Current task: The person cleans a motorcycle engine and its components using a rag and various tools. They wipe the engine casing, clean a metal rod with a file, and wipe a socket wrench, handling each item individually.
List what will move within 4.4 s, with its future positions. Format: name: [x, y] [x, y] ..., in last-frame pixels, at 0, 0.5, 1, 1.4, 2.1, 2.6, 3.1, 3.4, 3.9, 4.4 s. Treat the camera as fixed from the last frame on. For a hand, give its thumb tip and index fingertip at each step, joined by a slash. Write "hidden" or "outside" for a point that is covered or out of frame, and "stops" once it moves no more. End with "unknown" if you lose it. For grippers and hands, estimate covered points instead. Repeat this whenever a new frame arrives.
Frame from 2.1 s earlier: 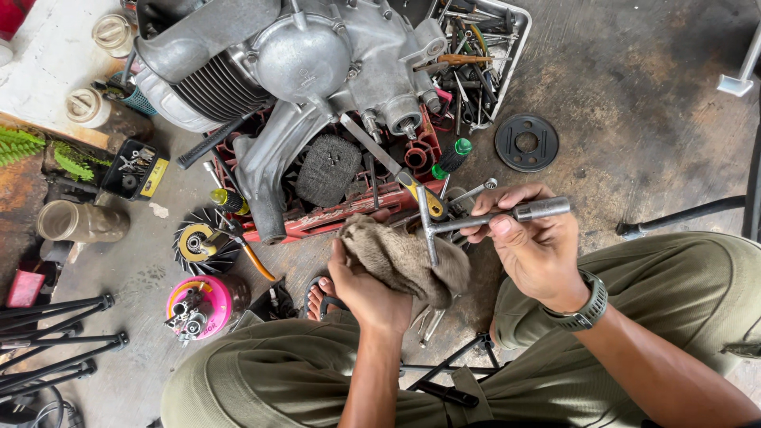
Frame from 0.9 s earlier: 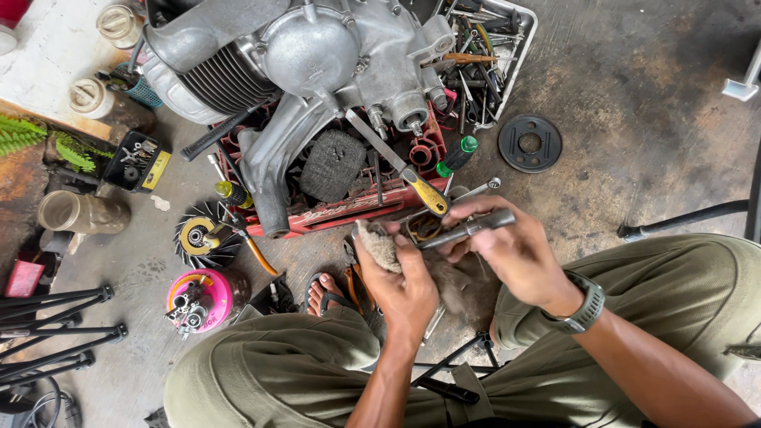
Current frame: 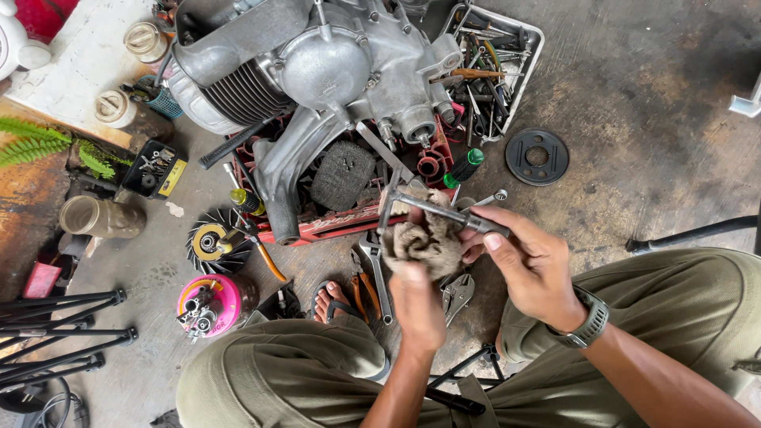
dirty beige rag: [424, 240] [442, 252] [456, 260] [447, 254] [409, 242] [450, 236] [449, 263] [444, 272] [348, 275] [334, 269]
T-handle socket wrench: [446, 213] [454, 213] [464, 223] [463, 224] [417, 249] [437, 225] [481, 238] [478, 233] [430, 195] [397, 144]
left hand: [404, 270]/[448, 229] [472, 270]/[462, 238] [483, 284]/[468, 244] [472, 273]/[477, 252] [402, 226]/[412, 226] [431, 247]/[448, 248] [467, 259]/[457, 287] [472, 271]/[453, 273] [318, 259]/[349, 278] [287, 266]/[308, 278]
right hand: [494, 246]/[477, 219] [504, 241]/[486, 216] [518, 241]/[495, 221] [516, 247]/[493, 222] [448, 298]/[446, 277] [454, 274]/[455, 271] [499, 250]/[476, 249] [490, 240]/[476, 251] [450, 203]/[442, 192] [404, 164]/[412, 159]

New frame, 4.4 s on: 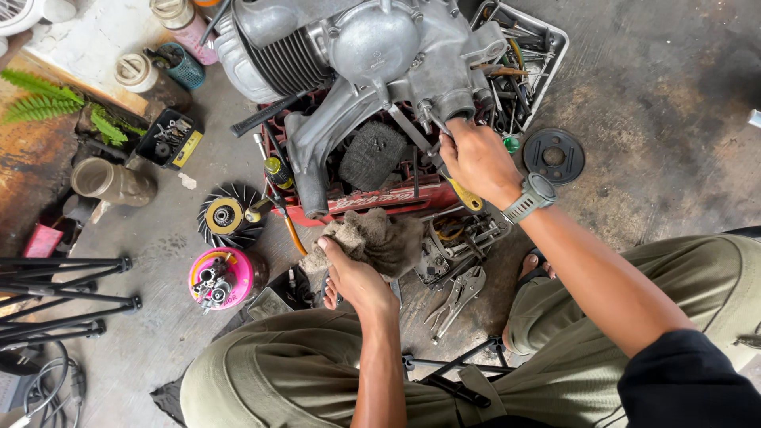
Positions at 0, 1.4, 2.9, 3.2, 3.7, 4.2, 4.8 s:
dirty beige rag: [369, 243] [352, 243] [371, 231] [368, 220] [382, 203] stops
T-handle socket wrench: [438, 126] hidden [414, 175] stops
left hand: [328, 234]/[338, 252] [305, 229]/[324, 244] [325, 239]/[327, 224] [328, 228]/[330, 212] [341, 201]/[329, 207] [341, 211]/[332, 214] [340, 222]/[341, 201]
right hand: [444, 145]/[451, 142] [403, 182]/[409, 168] [511, 229]/[511, 232] [525, 229]/[525, 231] [507, 221]/[502, 221] [478, 227]/[470, 220] [519, 220]/[508, 222]

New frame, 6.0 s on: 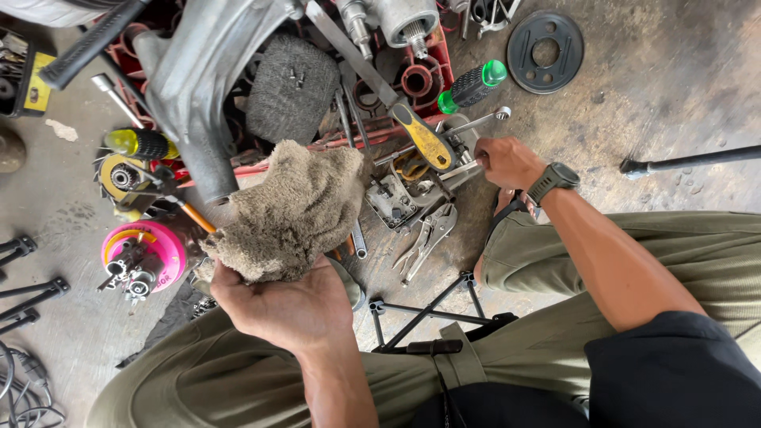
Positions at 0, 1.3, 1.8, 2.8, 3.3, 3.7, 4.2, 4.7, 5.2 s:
dirty beige rag: [289, 212] [272, 237] [290, 221] [303, 221] [328, 222] [323, 223] [378, 215] [410, 218] [412, 221]
silver combination wrench: hidden [463, 177] [438, 208] [447, 181] [450, 169] [483, 225] [506, 224] [483, 239] [480, 223]
left hand: [226, 266]/[232, 227] [207, 295]/[209, 246] [223, 277]/[224, 230] [222, 255]/[239, 224] [277, 244]/[292, 220] [275, 254]/[288, 225] [342, 233]/[352, 205] [359, 252]/[372, 217] [361, 270]/[374, 215]
right hand: [490, 165]/[481, 169] [496, 173]/[503, 174] [448, 227]/[436, 216] [437, 186]/[450, 189] [460, 184]/[470, 187] [533, 231]/[513, 224] [570, 239]/[550, 232] [553, 256]/[545, 235] [556, 252]/[534, 226]

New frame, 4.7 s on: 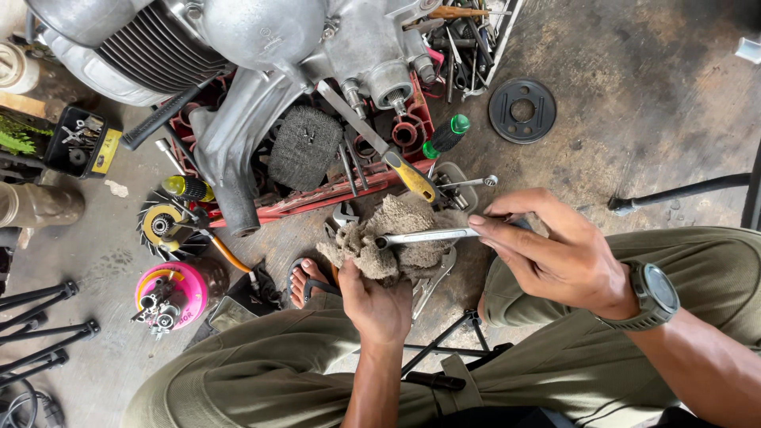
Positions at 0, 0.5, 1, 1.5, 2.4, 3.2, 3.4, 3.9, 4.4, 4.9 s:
dirty beige rag: [395, 238] [393, 236] [402, 237] [413, 252] [419, 253] [458, 271] [463, 272] [436, 260] [405, 214] [416, 260]
silver combination wrench: [438, 235] [440, 228] [432, 239] [459, 242] [447, 229] [442, 234] [441, 231] [436, 231] [378, 187] [393, 237]
left hand: [352, 267]/[363, 238] [351, 276]/[362, 233] [439, 264]/[337, 229] [446, 264]/[361, 209] [398, 279]/[400, 253] [493, 301]/[464, 238] [499, 287]/[469, 239] [441, 252]/[433, 262] [421, 205]/[430, 201] [443, 247]/[428, 241]
right hand: [492, 246]/[479, 227] [497, 245]/[481, 228] [491, 243]/[464, 252] [494, 241]/[464, 242] [522, 228]/[492, 231] [513, 230]/[485, 231] [511, 229]/[482, 232] [502, 232]/[475, 235] [442, 217]/[431, 202] [462, 243]/[442, 252]

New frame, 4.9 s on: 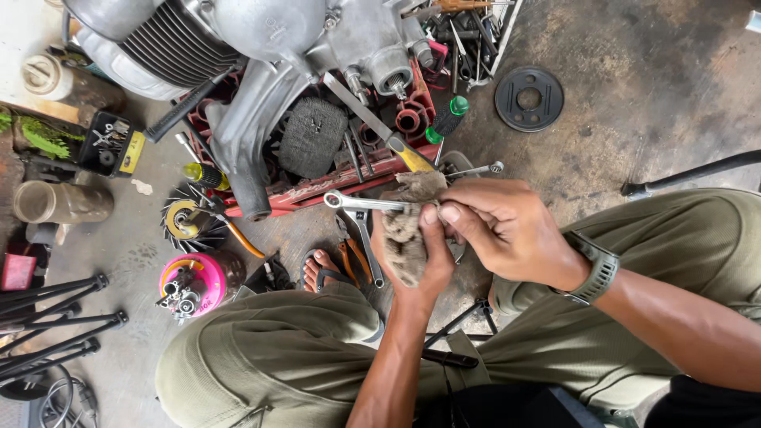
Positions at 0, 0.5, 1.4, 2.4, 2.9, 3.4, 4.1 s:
dirty beige rag: [408, 226] [422, 238] [419, 243] [393, 234] [393, 232] [413, 228] [433, 234]
silver combination wrench: [386, 206] [412, 217] [409, 202] [424, 202] [427, 199] [455, 194] [444, 209]
left hand: [432, 211]/[419, 208] [445, 225]/[441, 213] [441, 230]/[431, 240] [367, 230]/[360, 211] [370, 222]/[372, 210] [404, 217]/[396, 205] [437, 241]/[438, 229]
right hand: [450, 207]/[432, 217] [480, 217]/[463, 232] [474, 230]/[448, 226] [474, 213]/[471, 179] [477, 212]/[476, 170] [499, 210]/[496, 176] [466, 235]/[469, 214]

